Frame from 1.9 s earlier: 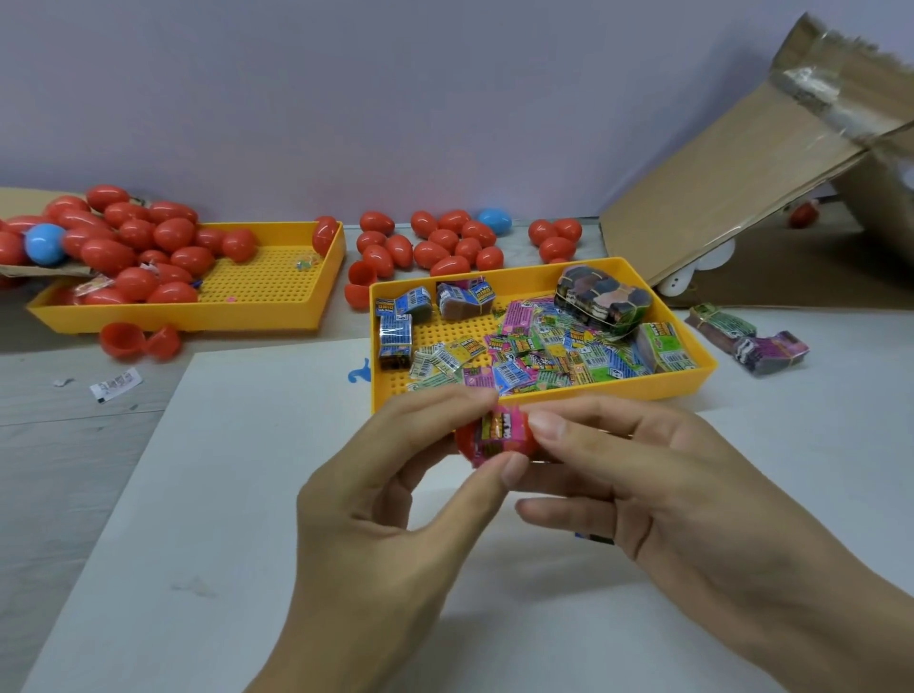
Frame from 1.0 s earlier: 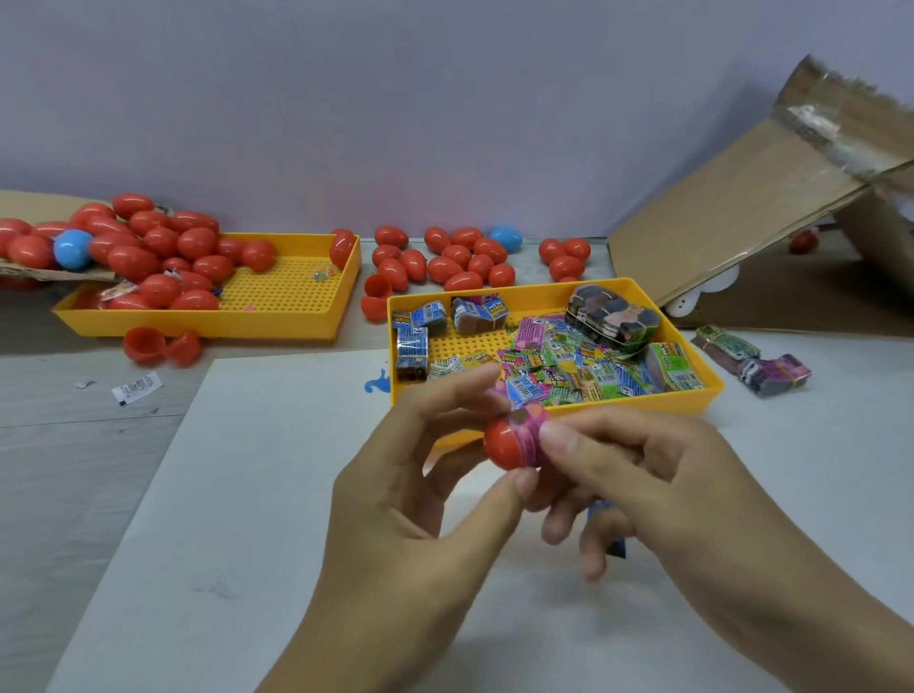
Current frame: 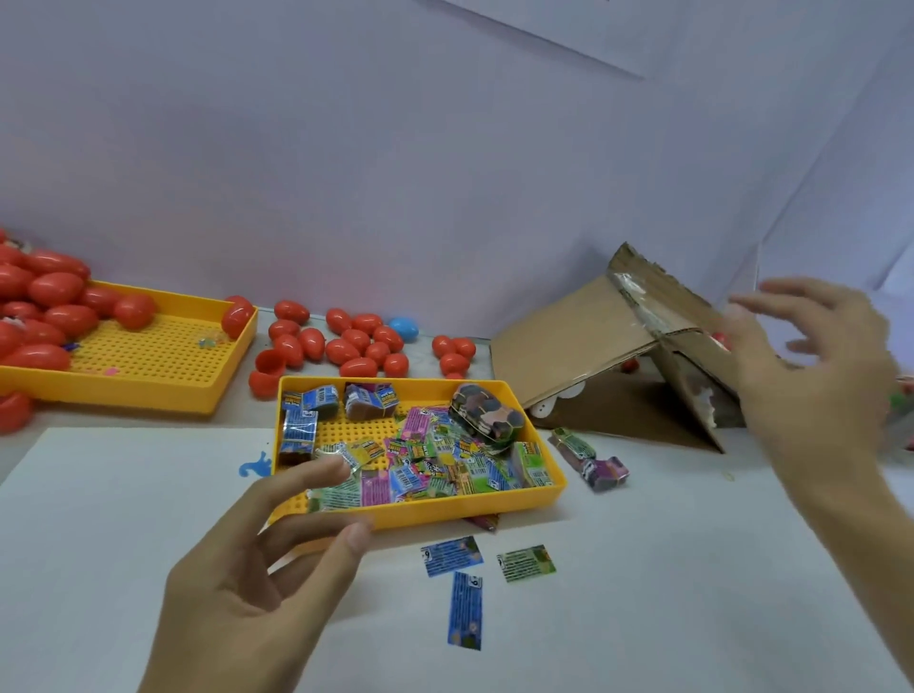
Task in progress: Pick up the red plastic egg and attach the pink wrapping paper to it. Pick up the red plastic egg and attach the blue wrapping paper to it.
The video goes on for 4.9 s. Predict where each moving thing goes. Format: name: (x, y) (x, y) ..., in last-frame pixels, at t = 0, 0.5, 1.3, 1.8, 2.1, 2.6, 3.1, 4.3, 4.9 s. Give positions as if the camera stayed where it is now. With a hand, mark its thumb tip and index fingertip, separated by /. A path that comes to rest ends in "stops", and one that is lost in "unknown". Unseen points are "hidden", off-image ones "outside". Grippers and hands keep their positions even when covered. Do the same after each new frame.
red plastic egg: hidden hidden (150, 302) (341, 540) (365, 592) (358, 573) (387, 574) (318, 616) (317, 632)
blue wrapper sleeve: (466, 610) hidden hidden hidden hidden hidden hidden (479, 640) (381, 587)
left hand: (362, 556)/(349, 480) (166, 374)/(172, 364) (220, 308)/(186, 304) (365, 481)/(353, 518) (353, 509)/(396, 562) (414, 570)/(370, 520) (418, 606)/(396, 515) (378, 653)/(362, 614) (404, 596)/(397, 586)
right hand: (732, 303)/(731, 292) (352, 593)/(330, 588) (346, 563)/(340, 573) (374, 601)/(397, 481) (392, 624)/(368, 548) (392, 613)/(362, 583) (409, 572)/(391, 574) (537, 454)/(499, 471) (452, 530)/(426, 526)

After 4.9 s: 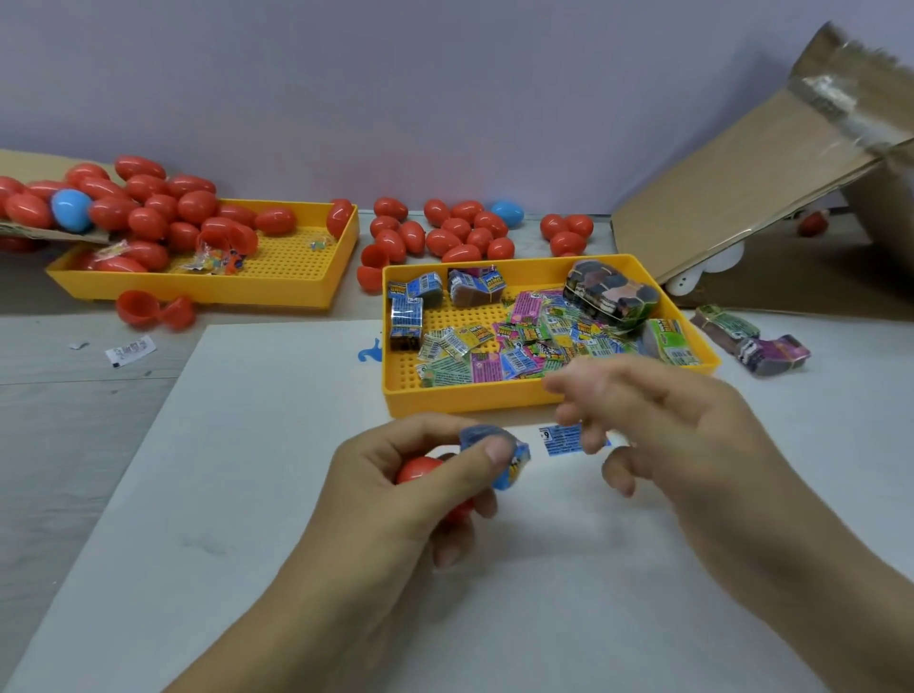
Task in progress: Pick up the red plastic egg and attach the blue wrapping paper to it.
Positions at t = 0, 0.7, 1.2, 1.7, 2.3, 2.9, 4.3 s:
red plastic egg: (433, 487) (463, 519) (446, 507) (433, 501) (453, 419) (488, 422) (475, 444)
blue wrapper sleeve: (496, 453) (495, 446) (524, 439) (519, 436) (546, 423) (530, 416) (514, 426)
left hand: (520, 458)/(513, 455) (486, 428)/(516, 480) (523, 451)/(541, 440) (506, 456)/(502, 455) (480, 447)/(444, 373) (519, 458)/(508, 376) (520, 459)/(513, 404)

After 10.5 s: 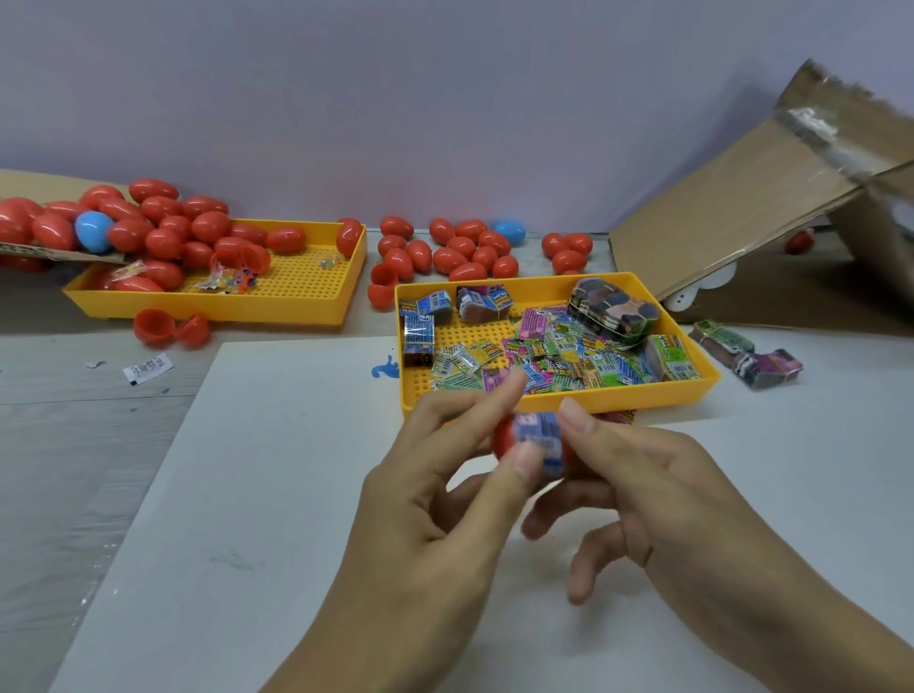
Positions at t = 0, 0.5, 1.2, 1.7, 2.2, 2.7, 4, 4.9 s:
red plastic egg: (467, 273) (467, 273) (467, 273) (489, 322) (531, 419) (503, 436) (512, 424) (513, 422)

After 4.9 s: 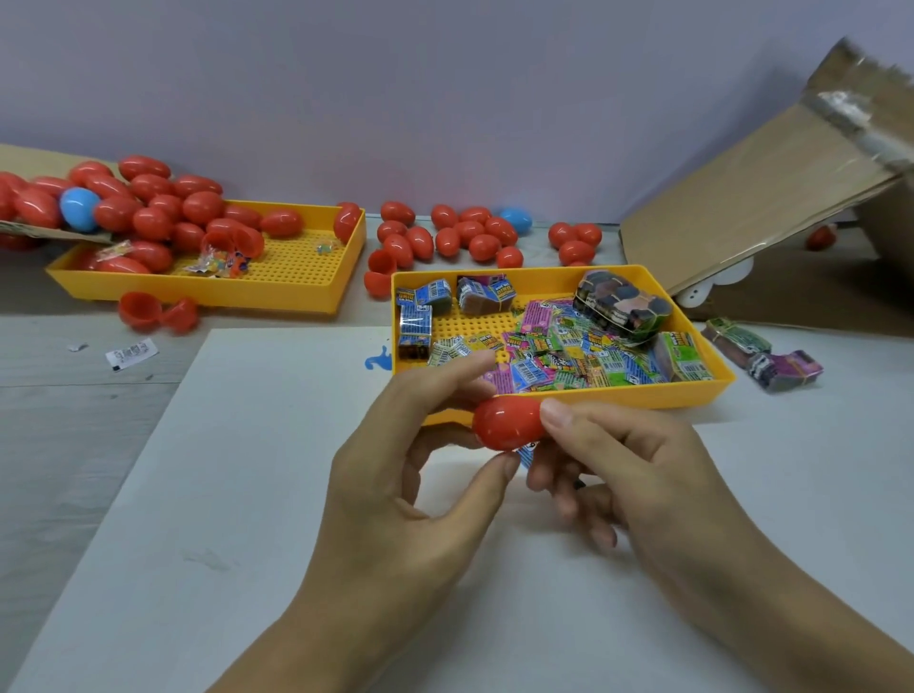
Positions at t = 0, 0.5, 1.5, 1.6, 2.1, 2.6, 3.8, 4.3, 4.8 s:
red plastic egg: (511, 421) (498, 436) (425, 405) (422, 417) (452, 469) (421, 455) (424, 457) (450, 482) (475, 435)
blue wrapper sleeve: (527, 456) (527, 456) (527, 456) (549, 466) (528, 453) (489, 430) (534, 418) (530, 438) (530, 438)
left hand: (510, 461)/(499, 353) (532, 454)/(524, 396) (421, 394)/(452, 386) (414, 410)/(446, 407) (531, 462)/(537, 450) (501, 425)/(494, 453) (505, 428)/(485, 442) (537, 465)/(529, 481) (516, 449)/(491, 398)
right hand: (546, 406)/(519, 463) (538, 436)/(514, 408) (569, 440)/(575, 439) (535, 493)/(540, 465) (543, 455)/(522, 485) (553, 437)/(512, 398) (556, 432)/(557, 475) (541, 442)/(537, 467) (546, 449)/(535, 473)

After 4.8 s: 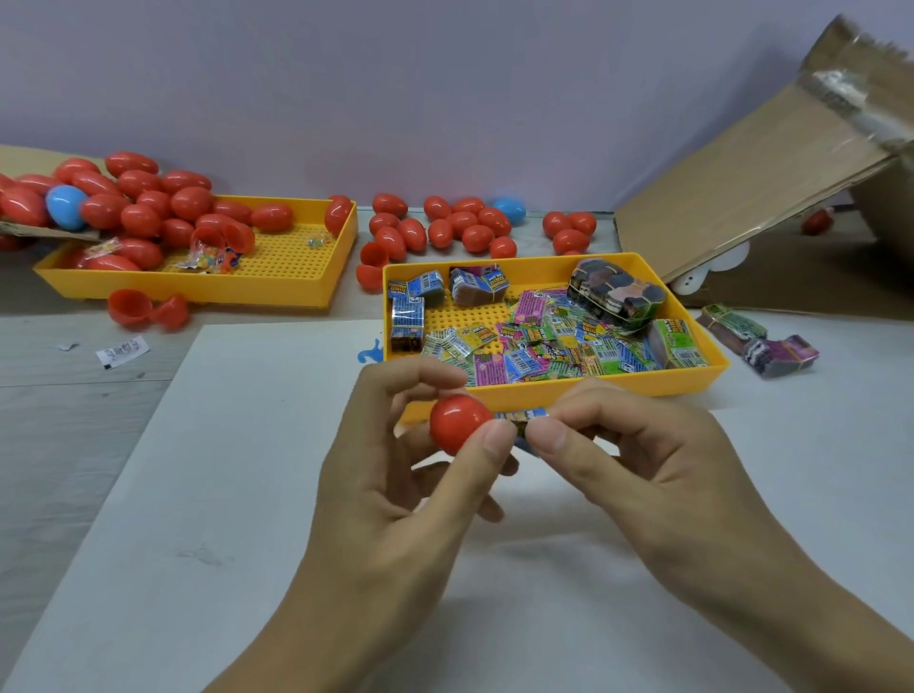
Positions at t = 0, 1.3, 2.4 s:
red plastic egg: (461, 424) (484, 429) (483, 428)
blue wrapper sleeve: (521, 427) (540, 435) (536, 426)
left hand: (504, 438)/(479, 387) (526, 458)/(512, 391) (520, 457)/(511, 389)
right hand: (534, 437)/(524, 462) (558, 424)/(538, 469) (546, 414)/(535, 459)

